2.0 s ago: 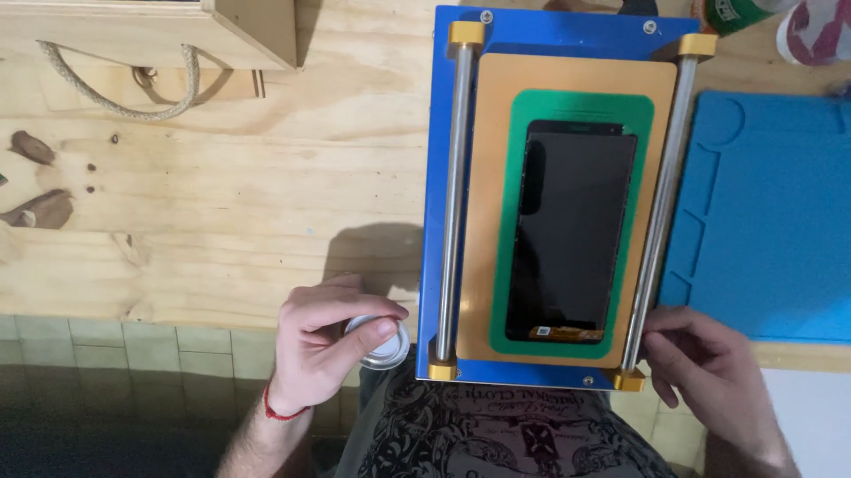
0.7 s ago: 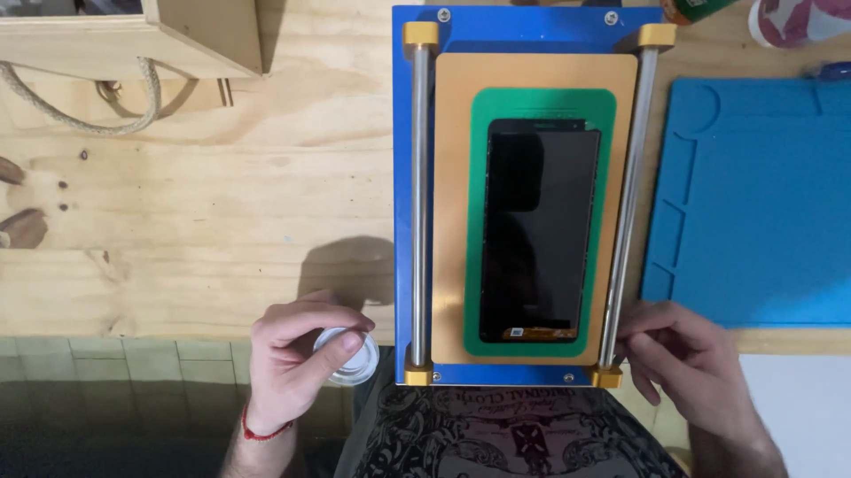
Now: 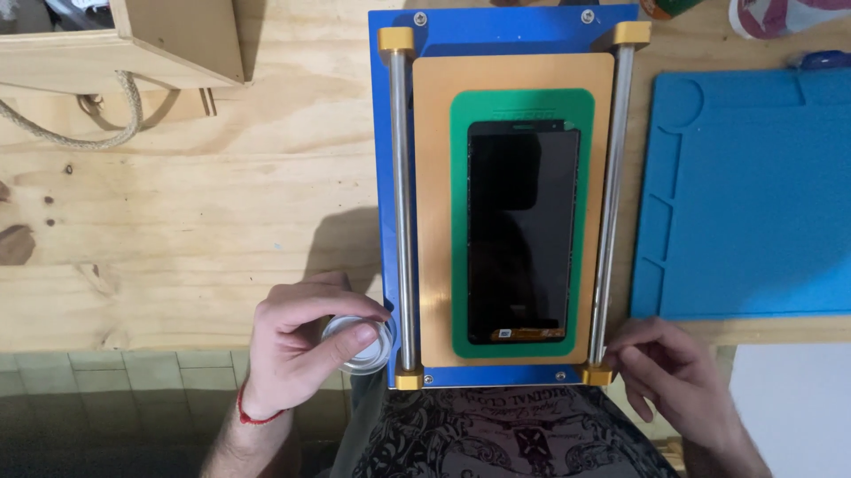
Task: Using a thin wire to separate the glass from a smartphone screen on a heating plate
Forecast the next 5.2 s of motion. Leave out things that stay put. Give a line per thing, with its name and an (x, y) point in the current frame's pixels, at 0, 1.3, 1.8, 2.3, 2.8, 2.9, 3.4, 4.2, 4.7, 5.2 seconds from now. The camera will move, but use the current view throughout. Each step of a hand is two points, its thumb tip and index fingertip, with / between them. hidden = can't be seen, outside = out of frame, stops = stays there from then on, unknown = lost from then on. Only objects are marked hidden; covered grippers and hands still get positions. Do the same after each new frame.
white wire spool: (358, 343) (336, 368) (324, 379) (332, 364) (347, 359) (351, 357) (356, 356) (330, 373) (313, 381) (320, 363)
small dark metal rod (wire handle): hidden hidden hidden hidden (612, 355) (613, 355) (624, 349) (625, 334) (623, 337) (614, 352)
left hand: (375, 327)/(383, 316) (346, 346)/(359, 342) (332, 358)/(344, 353) (341, 342)/(353, 335) (359, 339)/(374, 335) (363, 335)/(377, 335) (371, 332)/(388, 329) (342, 349)/(359, 349) (329, 356)/(342, 359) (331, 338)/(346, 340)
right hand: (629, 352)/(611, 351) (633, 316)/(621, 317) (633, 310)/(621, 312) (624, 320)/(616, 324) (627, 334)/(613, 336) (625, 333)/(611, 334) (634, 333)/(620, 334) (636, 318)/(620, 317) (638, 317)/(623, 317) (628, 324)/(615, 329)

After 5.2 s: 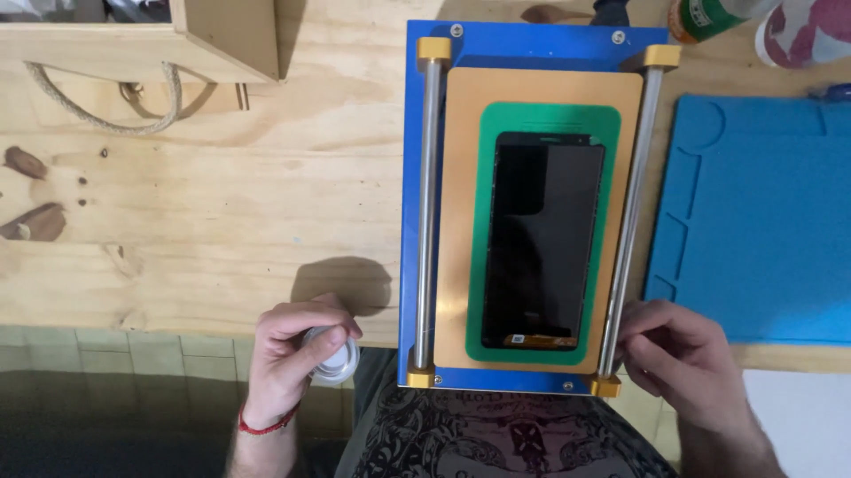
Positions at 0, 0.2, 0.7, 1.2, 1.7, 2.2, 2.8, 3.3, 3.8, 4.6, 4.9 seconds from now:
white wire spool: (330, 355) (339, 351) (358, 344) (364, 342) (349, 357) (330, 365) (323, 358) (346, 343) (359, 337) (355, 352) (345, 354)
small dark metal rod (wire handle): (619, 365) (615, 371) (631, 379) (650, 376) (646, 364) (643, 349) hidden hidden (623, 384) (645, 364) (645, 355)
left hand: (342, 331)/(357, 334) (353, 327)/(367, 335) (377, 323)/(390, 330) (384, 318)/(397, 320) (366, 333)/(379, 336) (345, 342)/(357, 346) (333, 335)/(344, 334) (359, 320)/(371, 322) (378, 315)/(388, 319) (372, 326)/(387, 331) (363, 329)/(375, 334)
right hand: (635, 338)/(621, 342) (633, 343)/(618, 345) (644, 357)/(625, 359) (664, 351)/(647, 352) (656, 337)/(639, 341) (655, 322)/(638, 326) (634, 340)/(625, 344) (629, 345)/(620, 352) (639, 361)/(622, 361) (652, 346)/(640, 349) (652, 333)/(634, 334)

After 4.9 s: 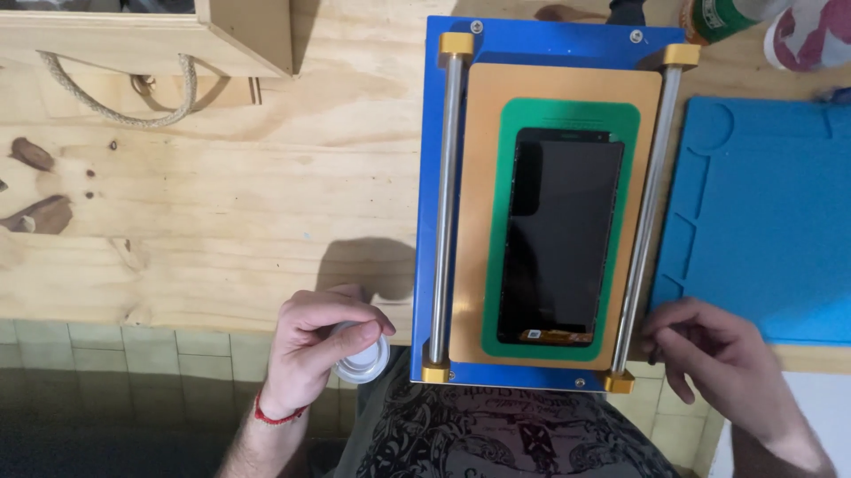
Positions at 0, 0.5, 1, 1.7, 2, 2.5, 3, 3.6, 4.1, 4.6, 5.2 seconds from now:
white wire spool: (359, 352) (340, 363) (339, 354) (361, 340) (369, 339) (381, 341) (375, 353) (345, 370) (328, 374) (316, 330) (333, 332)
small dark metal rod (wire handle): (653, 356) (652, 350) hidden hidden hidden (631, 387) (645, 388) hidden hidden hidden (658, 389)
left hand: (377, 327)/(389, 332) (358, 342)/(369, 347) (351, 330)/(365, 333) (376, 317)/(389, 323) (385, 317)/(399, 323) (402, 323)/(417, 327) (393, 332)/(407, 337) (363, 348)/(378, 351) (343, 351)/(358, 356) (327, 307)/(336, 303) (342, 310)/(353, 306)
right hand: (659, 334)/(642, 335) (659, 329)/(642, 330) (640, 336)/(634, 342) (642, 352)/(632, 358) (639, 357)/(625, 362) (639, 365)/(623, 363) (649, 363)/(634, 367) (647, 338)/(638, 346) (650, 332)/(641, 335) (645, 411)/(628, 413) (663, 365)/(648, 371)

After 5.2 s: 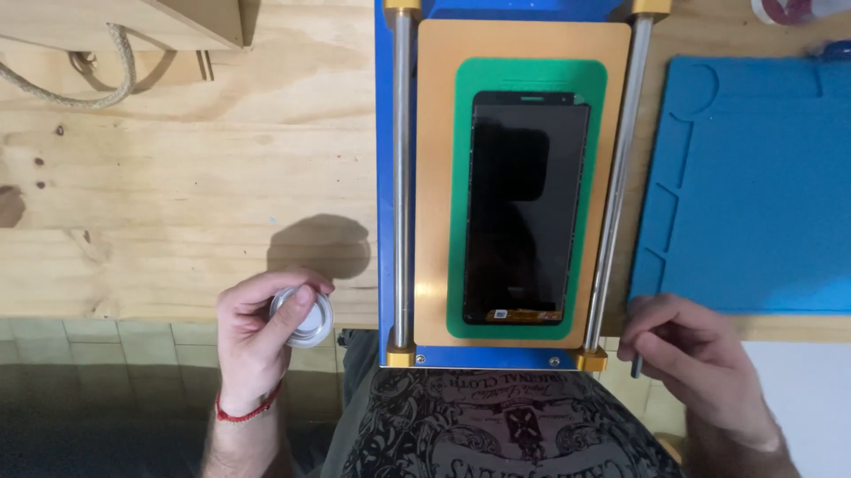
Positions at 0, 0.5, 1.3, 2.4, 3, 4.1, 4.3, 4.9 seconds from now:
white wire spool: (300, 316) (329, 319) (351, 333) (307, 331) (307, 306) (312, 305) (315, 308) (322, 316)
small dark metal rod (wire handle): (637, 362) (629, 374) (659, 367) (681, 447) hidden hidden hidden hidden
left hand: (309, 293)/(321, 288) (340, 296)/(351, 288) (369, 308)/(384, 304) (317, 313)/(332, 307) (319, 285)/(330, 281) (325, 286)/(335, 278) (328, 288)/(340, 281) (334, 302)/(348, 299)
right hand: (642, 338)/(627, 344) (634, 348)/(622, 349) (666, 339)/(652, 343) (629, 451)/(619, 464) (519, 412)/(505, 401) (495, 384)/(486, 376) (494, 382)/(486, 376) (486, 376)/(481, 352)

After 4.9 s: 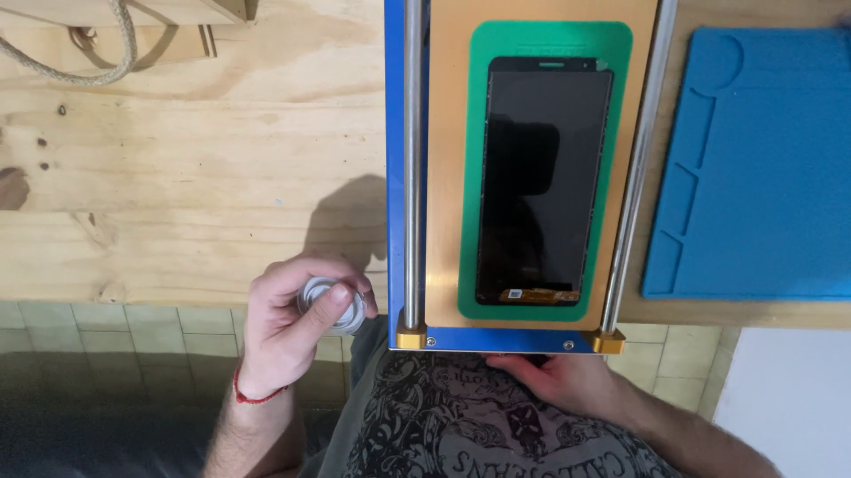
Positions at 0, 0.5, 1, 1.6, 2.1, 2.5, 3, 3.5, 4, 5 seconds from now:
white wire spool: (332, 304) (329, 302) (351, 305) (352, 297) (355, 304) (357, 310) (325, 295) (276, 267) (239, 250) (276, 274)
left hand: (345, 290)/(359, 287) (348, 313)/(353, 279) (380, 309)/(378, 283) (384, 294)/(381, 283) (389, 302)/(389, 289) (383, 294)/(393, 294) (350, 265)/(361, 285) (289, 235)/(305, 249) (230, 216)/(259, 231) (280, 245)/(298, 260)
right hand: (496, 366)/(491, 342) (492, 361)/(488, 328) (492, 352)/(489, 320) (488, 357)/(458, 322) (512, 364)/(478, 348) (468, 340)/(470, 321) (486, 342)/(464, 313) (517, 349)/(481, 350) (483, 389)/(475, 371) (462, 391)/(479, 392)

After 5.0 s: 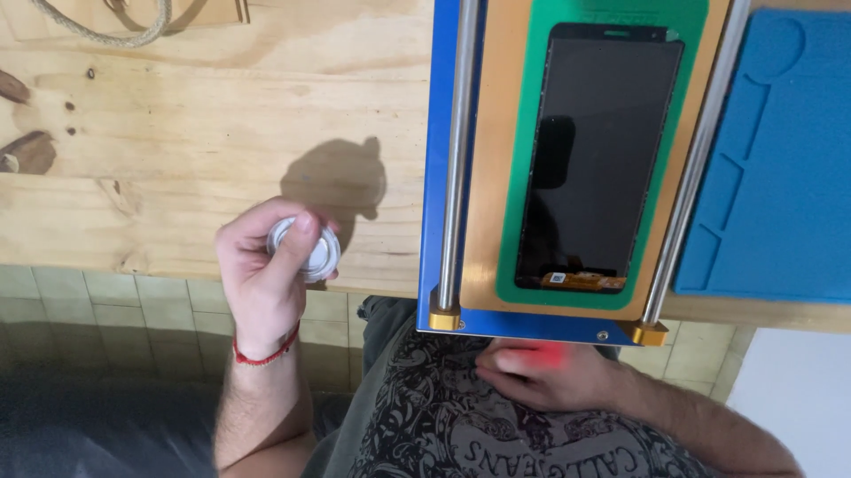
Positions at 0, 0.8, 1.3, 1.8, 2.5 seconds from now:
white wire spool: (304, 247) (281, 225) (289, 225) (240, 242) (257, 259)
left hand: (310, 216)/(327, 234) (277, 191)/(299, 205) (291, 190)/(313, 201) (223, 206)/(245, 216) (249, 225)/(266, 237)
right hand: (482, 378)/(500, 380) (490, 357)/(509, 371) (488, 350)/(503, 357) (499, 349)/(497, 352) (489, 353)/(494, 352)

